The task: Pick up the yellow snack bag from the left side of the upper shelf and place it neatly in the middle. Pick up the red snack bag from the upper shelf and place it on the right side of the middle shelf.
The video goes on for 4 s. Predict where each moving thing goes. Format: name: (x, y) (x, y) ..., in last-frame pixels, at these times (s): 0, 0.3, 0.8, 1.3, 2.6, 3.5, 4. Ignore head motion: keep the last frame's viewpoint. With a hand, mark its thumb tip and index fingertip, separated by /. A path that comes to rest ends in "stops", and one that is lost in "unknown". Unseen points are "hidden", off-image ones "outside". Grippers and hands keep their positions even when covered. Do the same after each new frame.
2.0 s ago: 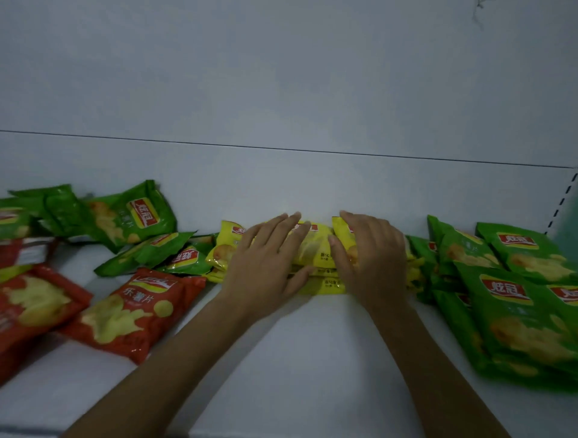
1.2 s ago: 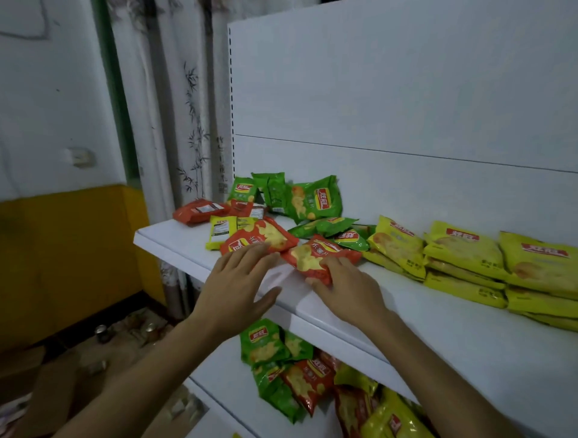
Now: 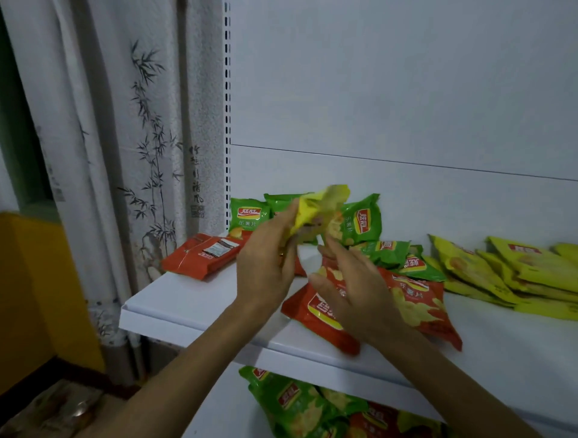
yellow snack bag: (318, 209) (345, 220) (414, 263) (486, 259) (462, 260) (469, 255) (470, 254)
red snack bag: (321, 309) (321, 309) (321, 309) (321, 309) (321, 309) (321, 309) (334, 304)
left hand: (291, 234)/(296, 197) (345, 278)/(353, 254) (403, 262)/(401, 244) (474, 240)/(482, 245) (504, 243)/(484, 231) (503, 249)/(483, 232) (391, 268)/(364, 258)
right hand: (306, 274)/(312, 241) (359, 222)/(343, 230) (457, 233)/(434, 236) (557, 211)/(538, 228) (527, 265)/(522, 260) (534, 272)/(525, 263) (431, 319)/(416, 290)

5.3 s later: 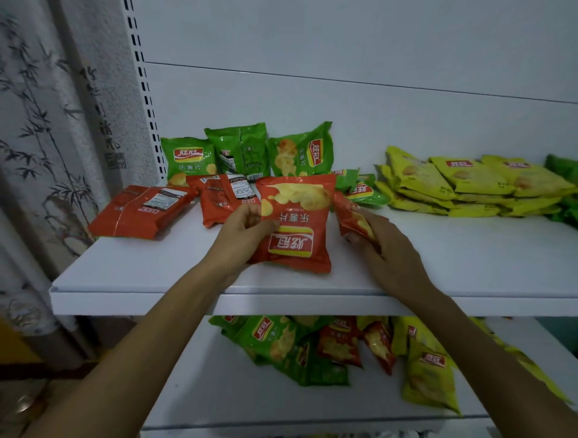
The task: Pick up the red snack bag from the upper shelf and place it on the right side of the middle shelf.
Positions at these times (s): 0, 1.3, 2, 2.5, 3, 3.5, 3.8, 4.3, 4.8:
red snack bag: (294, 222) outside hidden outside outside outside outside outside outside
red snack bag: (354, 219) outside hidden outside outside outside outside outside (557, 326)
left hand: (280, 223)/(275, 215) outside unknown
right hand: (350, 231)/(352, 207) outside unknown

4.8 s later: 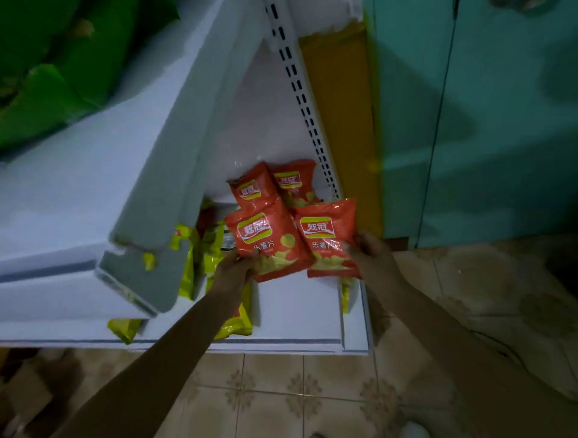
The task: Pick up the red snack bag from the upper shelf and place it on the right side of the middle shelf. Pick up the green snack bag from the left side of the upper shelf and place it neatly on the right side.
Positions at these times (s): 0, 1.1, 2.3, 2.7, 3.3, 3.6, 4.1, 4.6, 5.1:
red snack bag: (327, 238) (295, 197) (296, 199) (296, 199) (296, 199) (296, 199) hidden hidden hidden
red snack bag: (267, 239) (256, 210) (255, 221) (255, 221) (255, 221) (255, 221) hidden hidden hidden
left hand: (259, 256)/(260, 248) (244, 228)/(248, 221) (281, 266)/(265, 233) (139, 425)/(105, 372) outside outside outside outside outside
right hand: (339, 243)/(339, 232) (309, 206)/(315, 197) (307, 287)/(317, 250) (203, 420)/(192, 364) outside outside outside outside outside

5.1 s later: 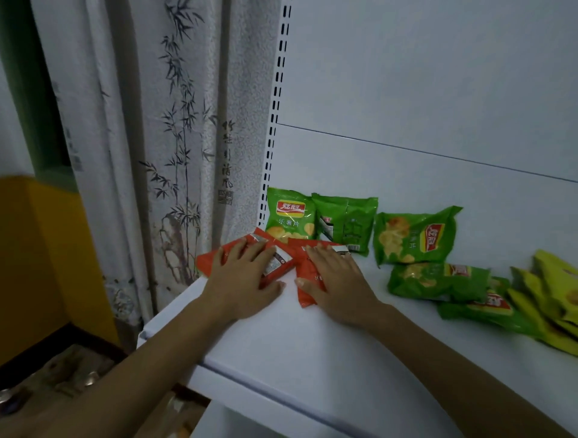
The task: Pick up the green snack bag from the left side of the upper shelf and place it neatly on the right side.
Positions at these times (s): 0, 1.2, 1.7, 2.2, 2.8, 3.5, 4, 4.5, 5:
red snack bag: (248, 257) (276, 301) (279, 310) stops
red snack bag: (321, 269) (381, 349) (394, 345) stops
green snack bag: (439, 281) (439, 281) (443, 281) (468, 262) (399, 242) (401, 252) (414, 253) (463, 235) outside
green snack bag: (490, 307) (490, 307) (490, 307) (490, 307) (490, 307) (457, 301) (531, 244) (508, 277) outside
green snack bag: (416, 237) (416, 237) (416, 237) (382, 225) hidden hidden hidden (358, 256) (358, 256)
left hand: (285, 280)/(275, 241) (371, 314)/(368, 276) (430, 299)/(408, 301) (424, 261)/(416, 257) (402, 242)/(400, 237) (394, 236)/(397, 235) (430, 269)/(409, 248) (513, 299)/(482, 245) outside
right hand: (302, 278)/(307, 244) (378, 343)/(381, 294) (436, 309)/(435, 286) (502, 268)/(499, 253) (478, 281)/(489, 262) (436, 312)/(458, 292) (556, 272)/(562, 238) (534, 318)/(525, 280) outside

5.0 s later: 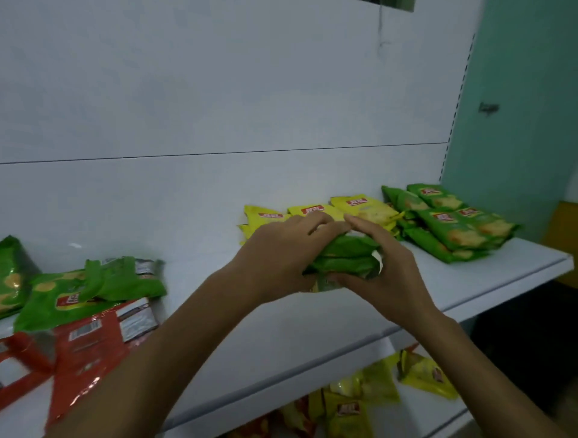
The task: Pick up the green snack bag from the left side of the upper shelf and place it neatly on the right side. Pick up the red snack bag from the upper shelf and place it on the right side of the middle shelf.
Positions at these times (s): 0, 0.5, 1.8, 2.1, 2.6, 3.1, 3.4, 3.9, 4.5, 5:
green snack bag: (343, 253) (417, 223) (446, 199) (428, 208) (434, 211) (444, 212) stops
green snack bag: (345, 266) (506, 197) (531, 180) (506, 187) (491, 196) (505, 199) (486, 206) stops
left hand: (333, 270)/(346, 221) (437, 226)/(364, 186) (442, 174)/(443, 187) (437, 177)/(410, 186) (456, 180)/(420, 171) (492, 241)/(463, 202) (498, 243)/(460, 209) (502, 238)/(461, 197) (489, 234)/(461, 199) (407, 302)/(369, 260)
right hand: (331, 269)/(345, 212) (446, 222)/(462, 208) (528, 176)/(524, 177) (505, 181)/(501, 178) (482, 192)/(475, 179) (510, 217)/(464, 199) (489, 209)/(453, 195) (484, 206)/(461, 189) (498, 217)/(470, 200) (420, 293)/(385, 264)

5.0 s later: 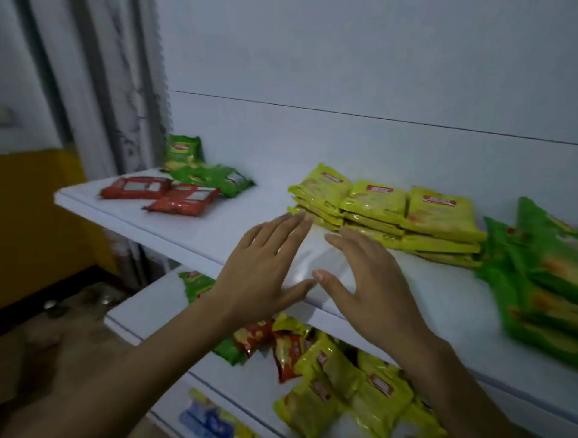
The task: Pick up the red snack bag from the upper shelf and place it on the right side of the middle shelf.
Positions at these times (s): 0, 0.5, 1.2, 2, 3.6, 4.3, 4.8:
red snack bag: (135, 188) (135, 188) (135, 186) (150, 190) (37, 407) outside outside
red snack bag: (183, 200) (183, 200) (181, 201) (183, 205) outside hidden outside
left hand: (315, 276)/(306, 218) (112, 244)/(112, 202) (127, 195)/(139, 183) (126, 195)/(163, 187) outside outside outside
right hand: (318, 268)/(323, 233) (137, 221)/(150, 196) (145, 199)/(169, 195) (135, 196)/(178, 194) outside unknown

